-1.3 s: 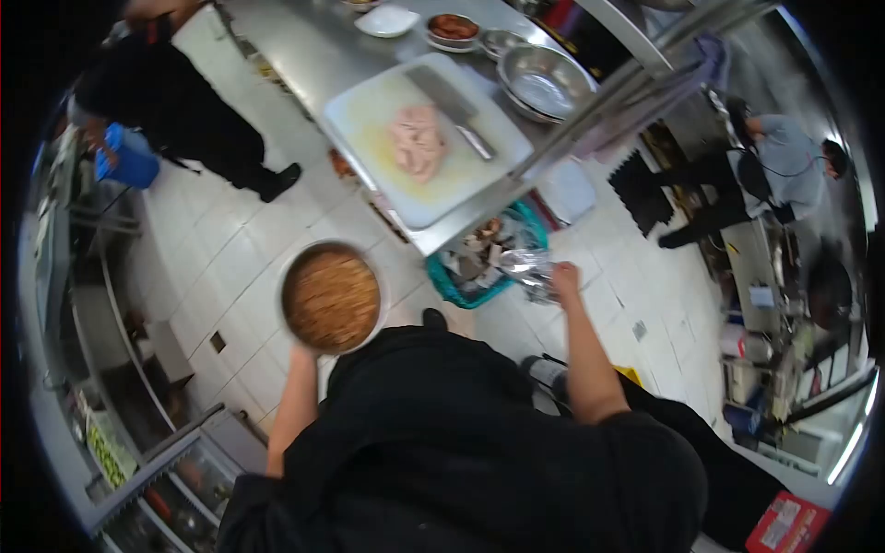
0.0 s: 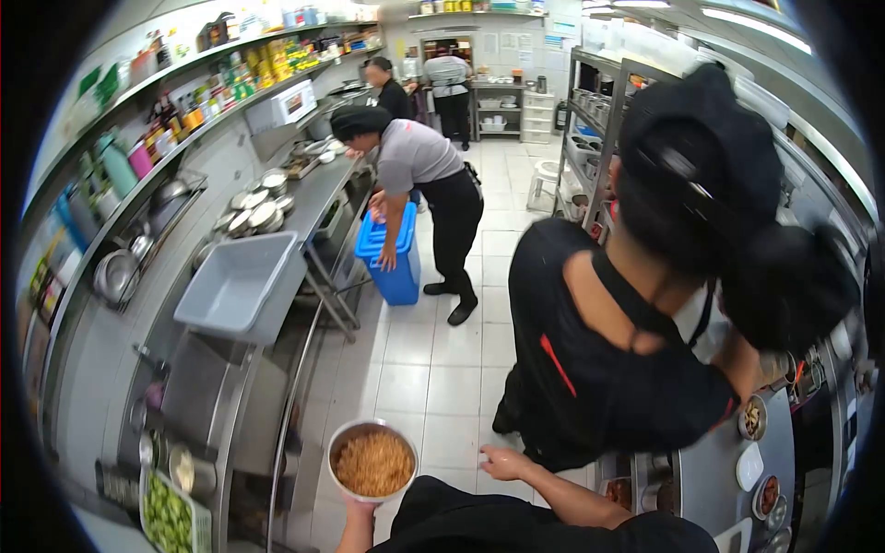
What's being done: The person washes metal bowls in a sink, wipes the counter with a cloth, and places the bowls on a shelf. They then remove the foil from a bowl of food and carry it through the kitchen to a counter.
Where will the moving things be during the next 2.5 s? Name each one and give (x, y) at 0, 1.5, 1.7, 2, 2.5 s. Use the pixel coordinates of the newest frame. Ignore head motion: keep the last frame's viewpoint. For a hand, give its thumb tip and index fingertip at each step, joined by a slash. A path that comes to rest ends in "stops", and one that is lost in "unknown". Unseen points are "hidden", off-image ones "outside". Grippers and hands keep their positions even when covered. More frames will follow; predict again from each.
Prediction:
metal bowl of brown food: hidden (529, 115) (532, 92) (529, 109) (516, 112)
right hand: (483, 464)/(484, 451) (537, 147)/(542, 152) (530, 136)/(532, 140) (537, 136)/(536, 139) (526, 111)/(527, 115)

